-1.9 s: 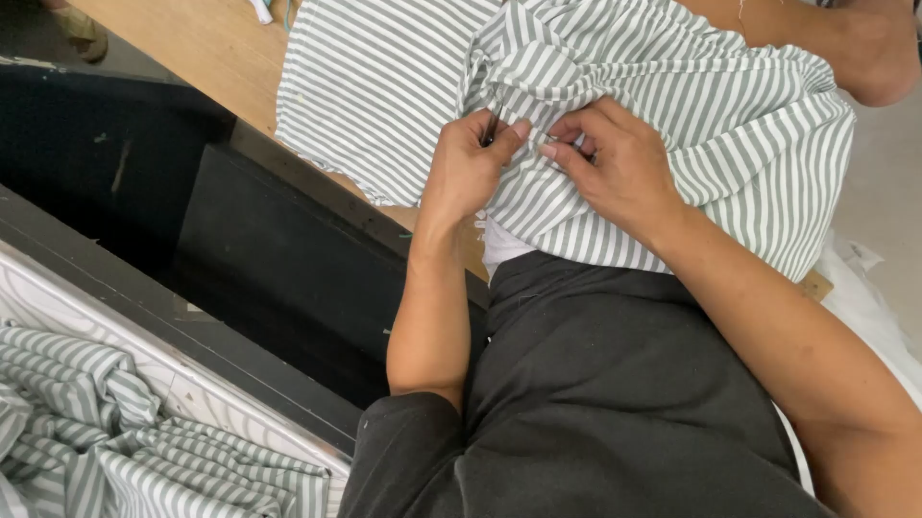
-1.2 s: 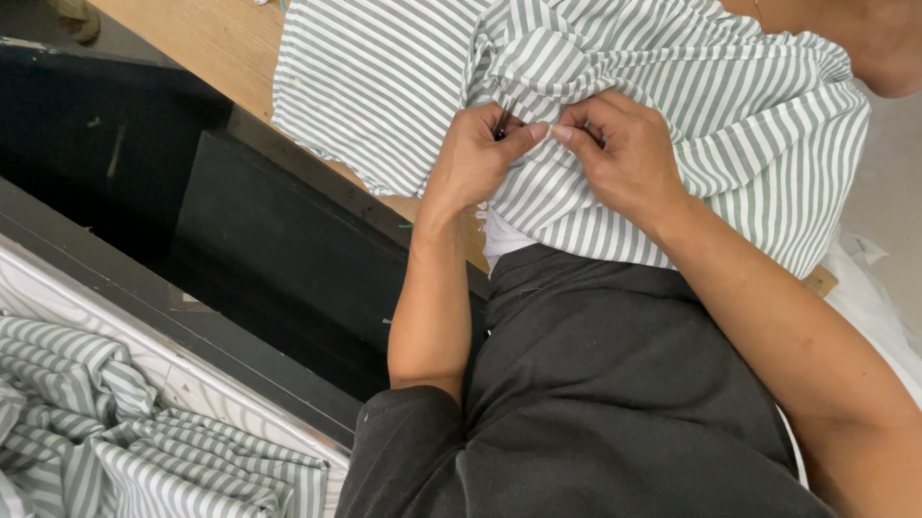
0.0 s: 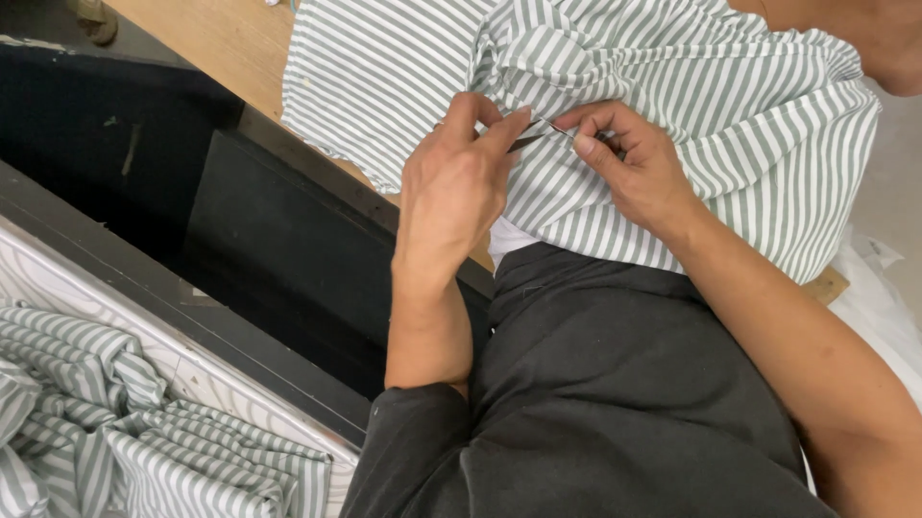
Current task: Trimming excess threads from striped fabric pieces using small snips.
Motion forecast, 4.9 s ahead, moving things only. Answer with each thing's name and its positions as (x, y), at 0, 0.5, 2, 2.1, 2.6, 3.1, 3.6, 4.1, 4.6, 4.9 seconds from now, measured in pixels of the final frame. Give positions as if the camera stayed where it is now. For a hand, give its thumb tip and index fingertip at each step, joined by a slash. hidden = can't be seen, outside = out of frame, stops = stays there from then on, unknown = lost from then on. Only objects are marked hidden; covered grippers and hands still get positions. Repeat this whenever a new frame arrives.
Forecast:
small thread snips: (521, 138) (520, 115) (541, 152) (552, 152) (557, 143) (563, 133) (528, 119) (529, 122) (529, 119) (521, 128)
left hand: (506, 146)/(521, 111) (493, 122)/(522, 87) (567, 160)/(576, 122) (567, 161)/(579, 125) (551, 158)/(582, 118) (578, 144)/(582, 94) (545, 124)/(529, 113) (551, 131)/(549, 106) (550, 129)/(552, 102) (514, 141)/(535, 112)
right hand: (579, 139)/(576, 140) (569, 147)/(570, 151) (661, 101)/(661, 103) (658, 103)/(655, 109) (649, 119)/(642, 121) outside (580, 147)/(583, 118) (574, 153)/(572, 138) (600, 131)/(599, 140) (578, 175)/(583, 150)

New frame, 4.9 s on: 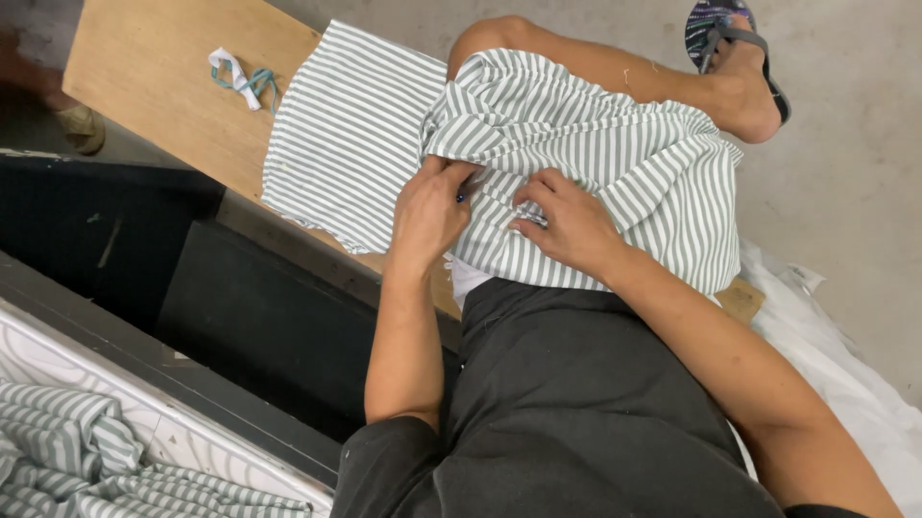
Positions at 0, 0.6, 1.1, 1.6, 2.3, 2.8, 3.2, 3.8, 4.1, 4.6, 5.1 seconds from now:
small thread snips: (465, 189) (611, 90) (671, 103) (710, 222) (689, 233) (743, 221) (743, 223) (423, 164) (442, 167) (373, 218) (380, 144)
grey and white striped fabric piece: (583, 176) (622, 225) (658, 237) (661, 242) (629, 224) (613, 225) (610, 224) (622, 206) (585, 193) (573, 188) (591, 181)
left hand: (461, 199)/(475, 176) (650, 109)/(595, 127) (708, 153)/(712, 131) (731, 217)/(770, 207) (758, 203)/(771, 210) (735, 241)/(744, 213) (721, 231)/(741, 220) (488, 138)/(433, 101) (500, 170)/(453, 138) (407, 227)/(387, 215) (404, 125)/(390, 129)
right hand: (517, 223)/(518, 202) (735, 175)/(703, 163) (787, 197)/(747, 164) (799, 197)/(763, 156) (774, 218)/(736, 181) (773, 217)/(730, 180) (762, 218)/(721, 181) (803, 148)/(797, 116) (714, 210)/(753, 175) (724, 238)/(750, 218) (839, 150)/(864, 141)

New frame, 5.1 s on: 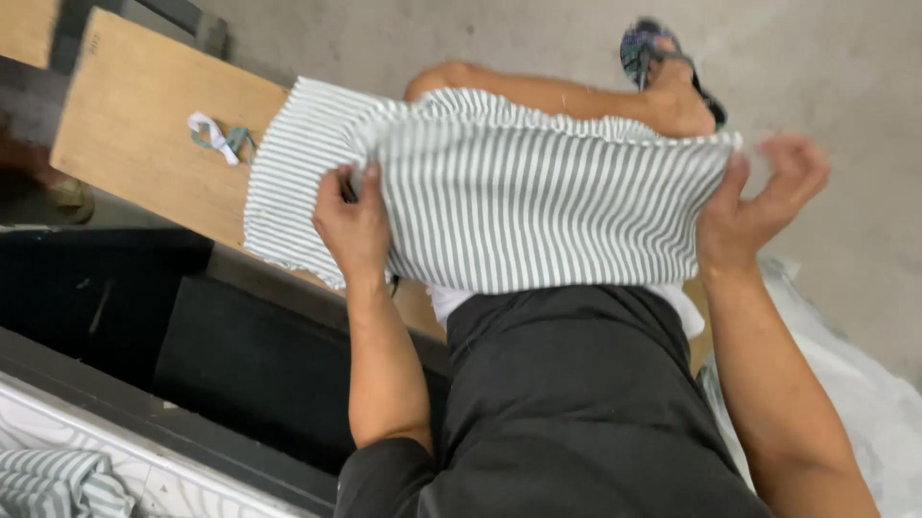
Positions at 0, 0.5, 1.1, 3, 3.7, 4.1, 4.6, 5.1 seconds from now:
small thread snips: (350, 189) (371, 217) hidden hidden hidden hidden hidden (463, 212)
grey and white striped fabric piece: (540, 201) (531, 205) (526, 219) (771, 276) (703, 263) (679, 272) (609, 259) (574, 238)
left hand: (369, 169)/(358, 175) (390, 198)/(381, 209) (403, 217)/(393, 220) outside (695, 214)/(675, 163) (636, 254)/(618, 184) (537, 237)/(501, 198) (507, 225)/(483, 203)
right hand: (745, 152)/(765, 143) (681, 141)/(684, 149) (629, 78)/(632, 79) (699, 318)/(673, 308) (754, 278)/(716, 264) (768, 263)/(719, 249) (766, 195)/(700, 190) (657, 233)/(642, 215)

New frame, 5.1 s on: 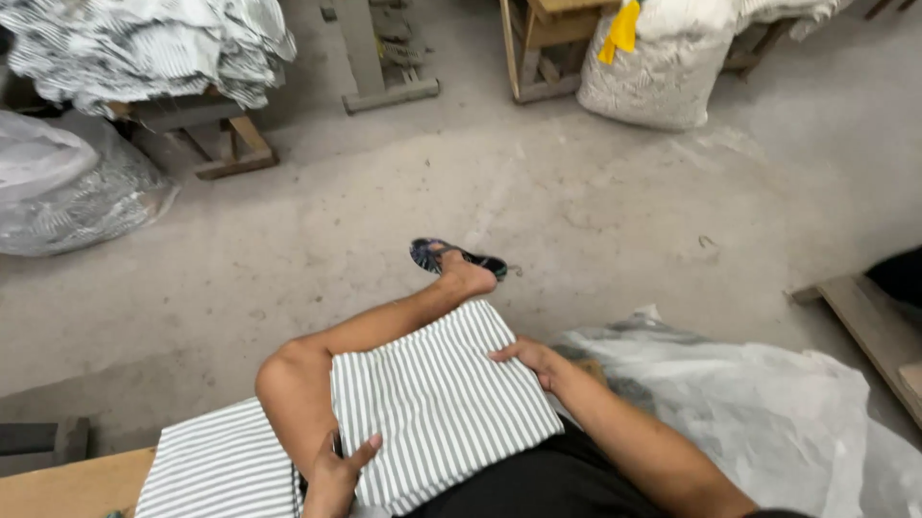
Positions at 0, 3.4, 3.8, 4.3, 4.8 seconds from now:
left hand: (376, 431)/(355, 424) outside (307, 460)/(277, 464) (265, 491)/(251, 478) (448, 243)/(464, 246)
right hand: (490, 360)/(481, 352) (369, 294)/(383, 293) (413, 341)/(410, 320) (429, 407)/(434, 400) (431, 399)/(434, 395)

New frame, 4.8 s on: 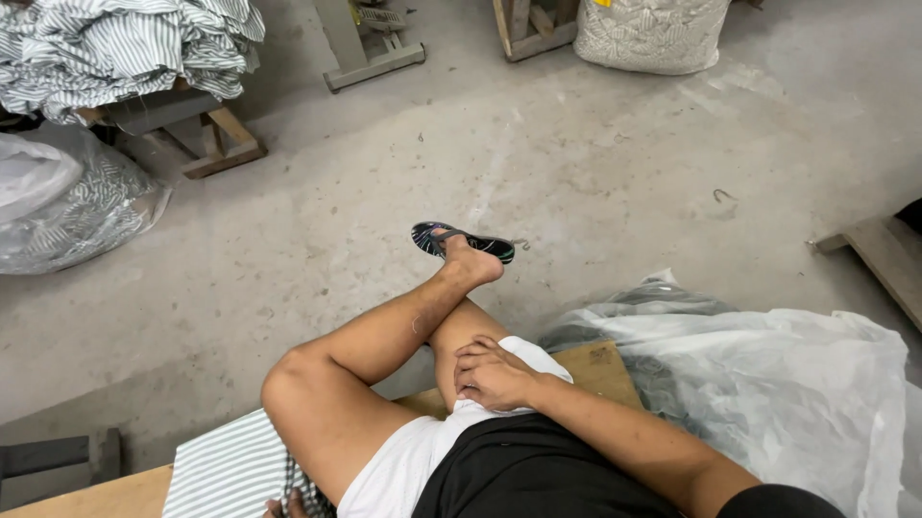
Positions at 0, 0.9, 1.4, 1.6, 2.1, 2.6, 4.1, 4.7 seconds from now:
small thread snips: hidden hidden hidden hidden hidden (301, 484) (262, 517) (319, 488)
grey and white striped fabric piece: (230, 472) (191, 429) (450, 446) (408, 422) (395, 440) (416, 453) (438, 435) (450, 426)
left hand: (462, 232)/(479, 233) (445, 219)/(479, 228) (444, 222)/(479, 229) (473, 234)/(485, 229) (441, 223)/(476, 232) (312, 463)/(283, 472) (273, 490)/(261, 479) (293, 487)/(282, 467)
right hand: (458, 398)/(461, 393) (411, 438)/(388, 365) (434, 495)/(391, 456) (408, 440)/(381, 413) (520, 463)/(473, 415) (410, 489)/(390, 435) (334, 432)/(328, 429) (356, 426)/(354, 429)

